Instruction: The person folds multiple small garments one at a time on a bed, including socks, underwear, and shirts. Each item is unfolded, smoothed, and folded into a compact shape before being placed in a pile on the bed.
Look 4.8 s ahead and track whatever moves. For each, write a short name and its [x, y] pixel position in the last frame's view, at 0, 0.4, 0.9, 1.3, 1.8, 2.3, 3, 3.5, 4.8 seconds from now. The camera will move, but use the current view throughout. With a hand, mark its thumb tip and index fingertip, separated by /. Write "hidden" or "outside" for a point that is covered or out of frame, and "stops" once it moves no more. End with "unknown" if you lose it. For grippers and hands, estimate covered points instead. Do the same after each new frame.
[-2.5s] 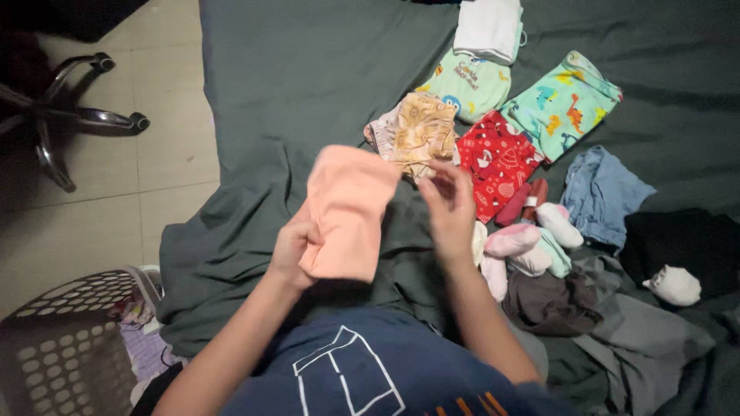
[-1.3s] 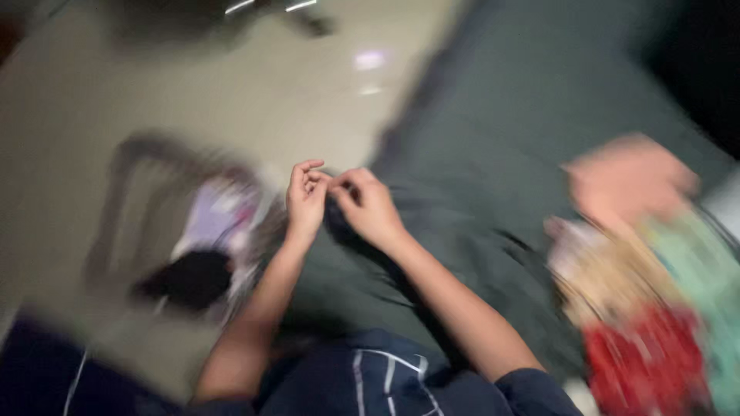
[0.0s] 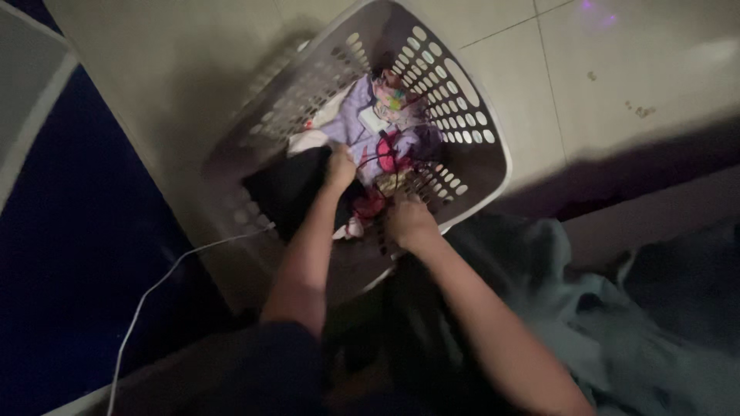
lilac plaid pants: [362, 122] [373, 230] [500, 364] outside outside outside outside [660, 411] outside
left hand: [353, 142]/[349, 136] [402, 263]/[411, 258] [442, 241]/[457, 213] [565, 373]/[587, 346] outside outside outside [541, 177]/[541, 187] [490, 377]/[488, 342]
right hand: [388, 214]/[395, 200] [391, 188]/[382, 188] [546, 403]/[590, 359] outside outside outside outside/[729, 410] [592, 397]/[607, 341] outside

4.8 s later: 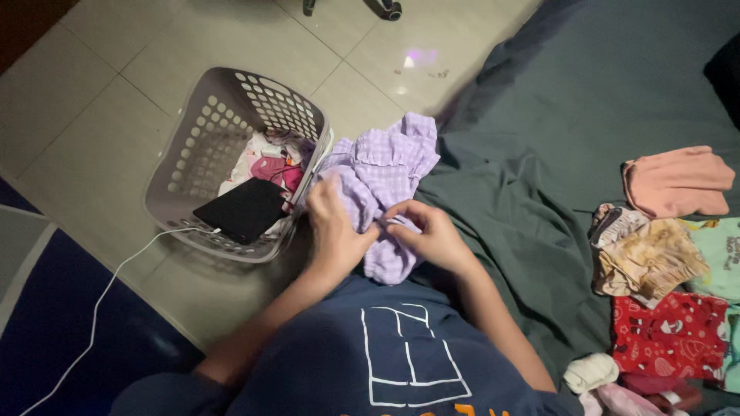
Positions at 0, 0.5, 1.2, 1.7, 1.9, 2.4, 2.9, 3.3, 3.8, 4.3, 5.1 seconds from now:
lilac plaid pants: [382, 185] [404, 181] [391, 151] [444, 197] [439, 196] [439, 163] [454, 162] [440, 158] [359, 87] [361, 126] [405, 136]
left hand: [367, 220]/[349, 196] [350, 153]/[368, 148] [438, 193]/[408, 148] [504, 287]/[517, 274] [481, 289]/[474, 286] [299, 117]/[312, 114] [424, 208]/[429, 197] [376, 129]/[374, 123] [250, 38]/[244, 41] [337, 140]/[321, 133] [371, 141]/[382, 129]
right hand: [390, 231]/[387, 220] [454, 205]/[449, 193] [434, 145]/[409, 134] [437, 177]/[423, 169] [426, 177]/[422, 171] [595, 185]/[616, 192] [417, 209]/[417, 187] [452, 147]/[448, 144] [396, 48]/[404, 25] [414, 111]/[412, 107] [431, 119]/[445, 115]

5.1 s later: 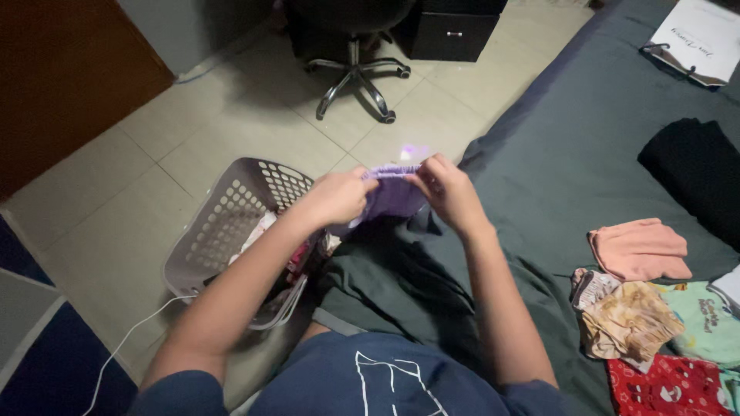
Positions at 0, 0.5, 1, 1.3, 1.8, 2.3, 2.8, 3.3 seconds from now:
lilac plaid pants: [391, 194] [366, 187] [364, 195] [370, 193] [421, 185] [448, 253] [427, 253] [438, 250]
left hand: [362, 199]/[372, 190] [356, 180]/[361, 158] [342, 189]/[366, 172] [344, 193]/[376, 168] [347, 186]/[377, 135] [327, 260]/[343, 213] [319, 257]/[332, 220] [357, 216]/[348, 192]
right hand: [411, 180]/[422, 176] [392, 195]/[401, 179] [379, 200]/[365, 196] [401, 188]/[389, 179] [479, 224]/[486, 162] [520, 229]/[523, 199] [501, 253]/[530, 245] [520, 266]/[541, 235]

